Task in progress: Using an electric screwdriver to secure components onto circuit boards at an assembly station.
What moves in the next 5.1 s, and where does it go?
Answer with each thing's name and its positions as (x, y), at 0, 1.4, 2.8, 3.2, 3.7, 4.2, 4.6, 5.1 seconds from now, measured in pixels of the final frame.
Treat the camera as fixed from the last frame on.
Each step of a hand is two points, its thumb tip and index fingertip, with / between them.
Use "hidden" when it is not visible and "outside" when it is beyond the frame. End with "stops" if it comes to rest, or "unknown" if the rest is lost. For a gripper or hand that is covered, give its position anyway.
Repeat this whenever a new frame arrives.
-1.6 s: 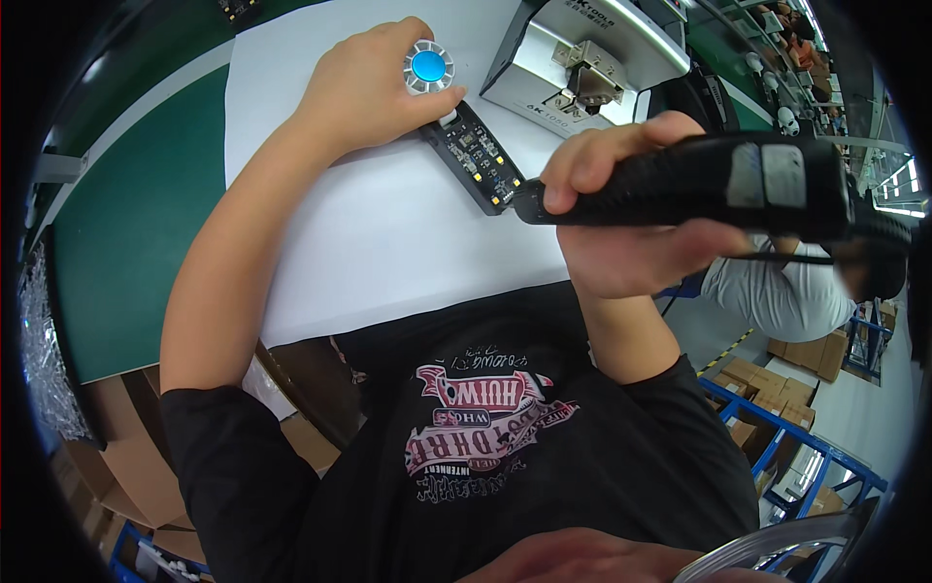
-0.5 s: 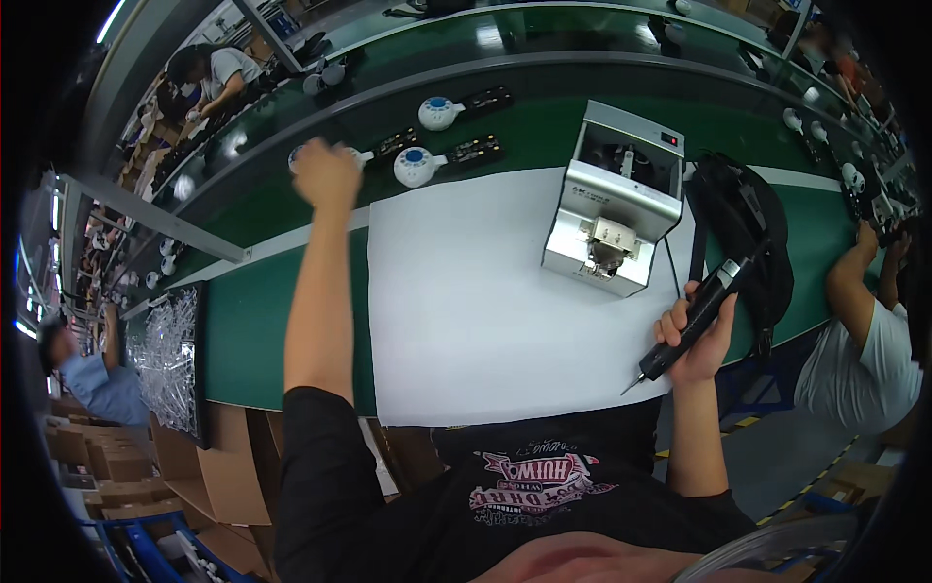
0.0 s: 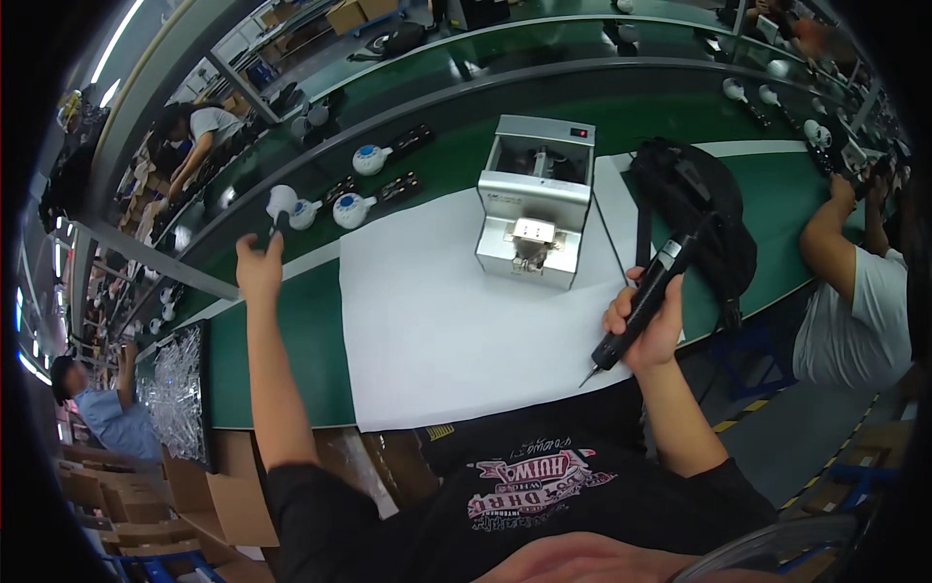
black electric screwdriver: (641, 306) (525, 228) (553, 224) (502, 289) (502, 303) (498, 286) (547, 236) (548, 293)
handheld fan with open circuit board: (277, 216) (456, 328) (463, 327) (464, 327) (464, 329) (465, 324) (466, 324) (458, 313)
left hand: (278, 236)/(254, 239) (488, 308)/(471, 265) (483, 301)/(468, 269) (485, 299)/(472, 265) (489, 300)/(473, 267) (489, 297)/(472, 266) (481, 301)/(467, 267) (476, 287)/(457, 256)
right hand: (683, 273)/(631, 267) (515, 254)/(514, 161) (609, 249)/(519, 173) (572, 310)/(467, 242) (576, 342)/(467, 255) (564, 321)/(463, 251) (556, 274)/(531, 160) (584, 321)/(532, 238)

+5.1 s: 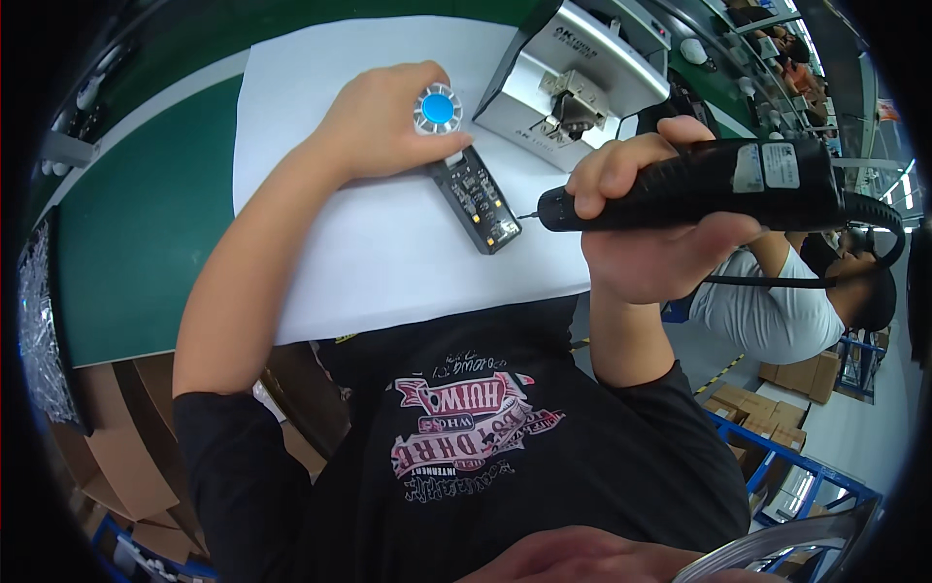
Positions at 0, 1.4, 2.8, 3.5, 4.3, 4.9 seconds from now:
black electric screwdriver: (690, 189) (672, 194) (631, 230) (631, 224) (733, 128) (653, 148)
handheld fan with open circuit board: (462, 166) (454, 166) outside (128, 57) stops
handheld fan with open circuit board: hidden hidden outside outside (475, 192) (478, 186)
left hand: (462, 140)/(438, 95) (452, 135)/(435, 92) outside/(231, 3) outside (470, 175)/(464, 116) (470, 167)/(457, 119)
right hand: (765, 248)/(662, 114) (756, 244)/(659, 115) (681, 221)/(643, 196) (674, 214)/(634, 180) (747, 159)/(694, 44) (716, 196)/(620, 82)

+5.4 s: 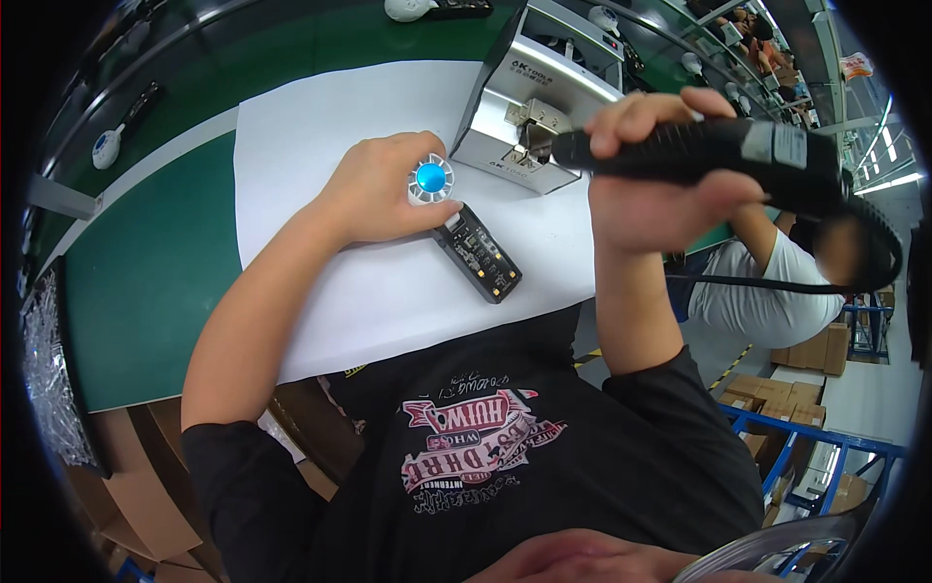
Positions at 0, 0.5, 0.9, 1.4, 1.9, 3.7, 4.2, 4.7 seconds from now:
black electric screwdriver: (696, 152) (620, 181) (584, 163) (675, 139) (629, 180) (620, 192) (618, 211) (687, 193)
handheld fan with open circuit board: (460, 227) (455, 222) (450, 218) (446, 217) (433, 197) (429, 201) stops
right hand: (746, 207)/(663, 87) (708, 231)/(593, 111) (663, 203)/(541, 109) (732, 177)/(671, 72) (706, 212)/(614, 126) (723, 239)/(595, 128) (727, 276)/(594, 157) (775, 272)/(689, 105)

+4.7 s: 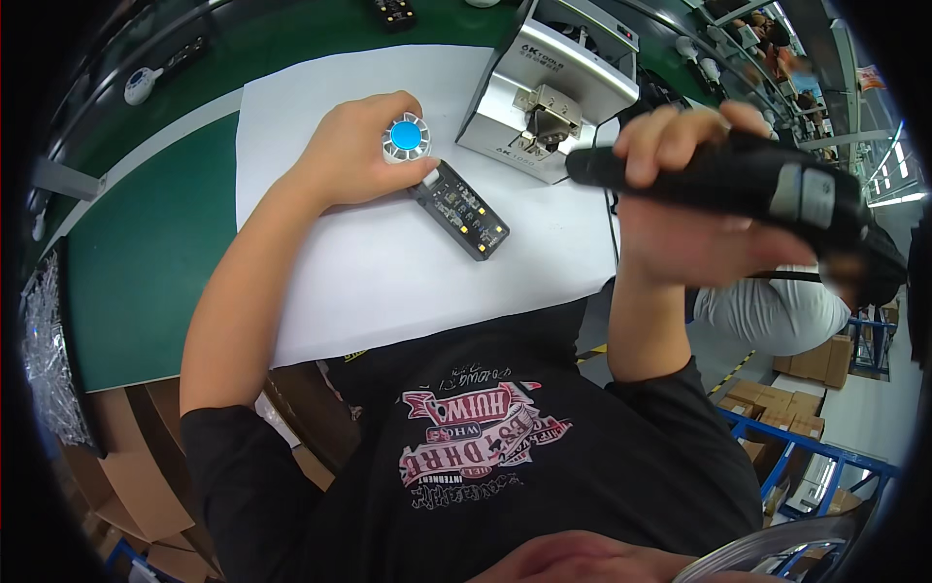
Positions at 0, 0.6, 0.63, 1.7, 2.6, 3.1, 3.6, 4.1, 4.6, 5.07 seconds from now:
black electric screwdriver: (714, 179) (685, 113) (686, 110) (626, 237) (619, 211) (629, 219) (700, 184) (653, 127) (608, 170) (698, 170)
handheld fan with open circuit board: (440, 187) (432, 175) (433, 176) (424, 190) (111, 142) stops
handheld fan with open circuit board: (392, 10) (392, 10) (392, 10) hidden (210, 30) (293, 79) (421, 178) (451, 204) stops
left hand: (423, 164)/(414, 123) (431, 161)/(418, 122) (429, 161)/(417, 122) (426, 159)/(413, 120) (242, 32)/(206, 48) (294, 42)/(264, 30) (439, 154)/(409, 107) (458, 180)/(427, 140) stops
right hand: (799, 267)/(718, 87) (779, 207)/(684, 50) (770, 191)/(663, 43) (742, 299)/(611, 147) (672, 195)/(631, 172) (676, 196)/(631, 174) (769, 218)/(693, 132) (741, 168)/(625, 54) (705, 223)/(593, 93) (764, 243)/(685, 95)

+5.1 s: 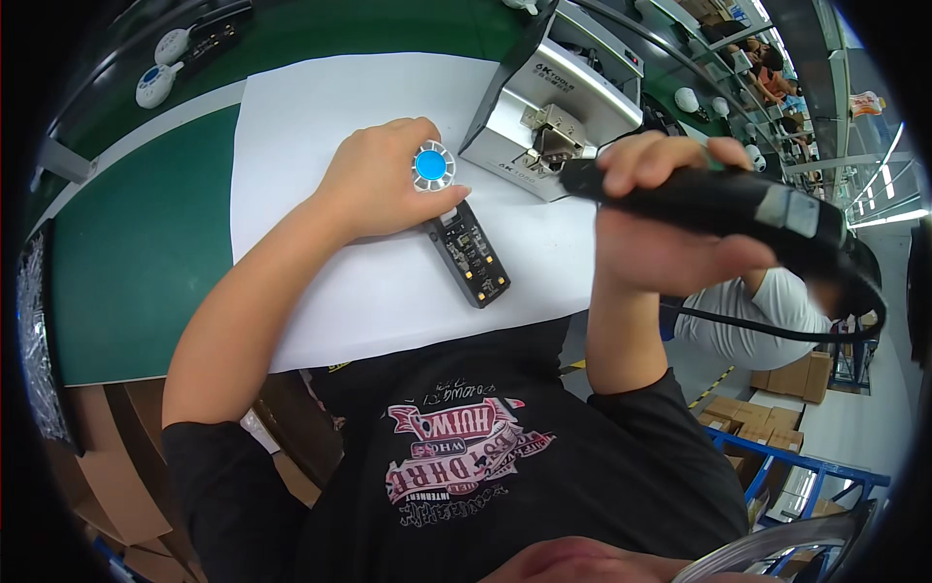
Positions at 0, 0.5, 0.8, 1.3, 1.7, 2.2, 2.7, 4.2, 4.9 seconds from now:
black electric screwdriver: (706, 203) (654, 202) (614, 197) (686, 186) (687, 170) (645, 237) (709, 218) (662, 237) (627, 257)
handheld fan with open circuit board: (454, 222) (444, 212) (440, 212) (446, 209) (444, 204) (443, 202) (458, 214) (416, 148) outside
handheld fan with open circuit board: hidden hidden hidden hidden hidden hidden (449, 5) (449, 5) (278, 7)
left hand: (458, 191)/(428, 150) (452, 179)/(420, 139) (455, 179)/(421, 140) (451, 179)/(417, 141) (446, 171)/(412, 136) (435, 167)/(406, 131) (438, 173)/(410, 134) (392, 126)/(354, 101) (312, 22)/(275, 31)
right hand: (761, 271)/(702, 132) (744, 259)/(663, 123) (711, 263)/(612, 121) (761, 253)/(682, 119) (750, 249)/(672, 113) (722, 295)/(645, 173) (762, 266)/(699, 143) (715, 236)/(669, 197) (670, 247)/(636, 226)

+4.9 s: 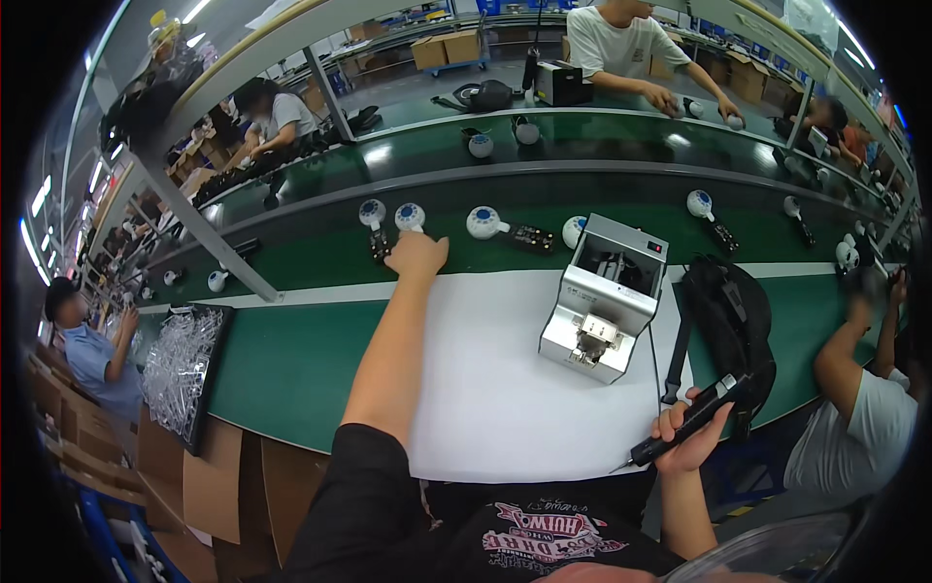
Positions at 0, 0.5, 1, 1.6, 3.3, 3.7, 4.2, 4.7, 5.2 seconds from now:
black electric screwdriver: (687, 421) (688, 416) (685, 417) (684, 414) (632, 336) (577, 385) (564, 372) (563, 374) (707, 352)
handheld fan with open circuit board: (412, 226) (389, 216) (368, 304) (485, 374) (525, 400) stops
handheld fan with open circuit board: (376, 230) (361, 222) (341, 300) (339, 321) stops
left hand: (441, 236)/(416, 239) (400, 238)/(372, 236) (375, 331)/(350, 322) (494, 349)/(476, 318) (526, 383)/(518, 351) (529, 378)/(520, 345) (531, 380)/(520, 347) (532, 379)/(520, 346) (532, 384)/(520, 354)
right hand: (732, 404)/(693, 392) (726, 403)/(689, 393) (727, 400)/(689, 391) (737, 397)/(687, 379) (655, 372)/(635, 282) (643, 422)/(562, 338) (622, 401)/(541, 338) (619, 402)/(540, 337) (741, 409)/(714, 273)

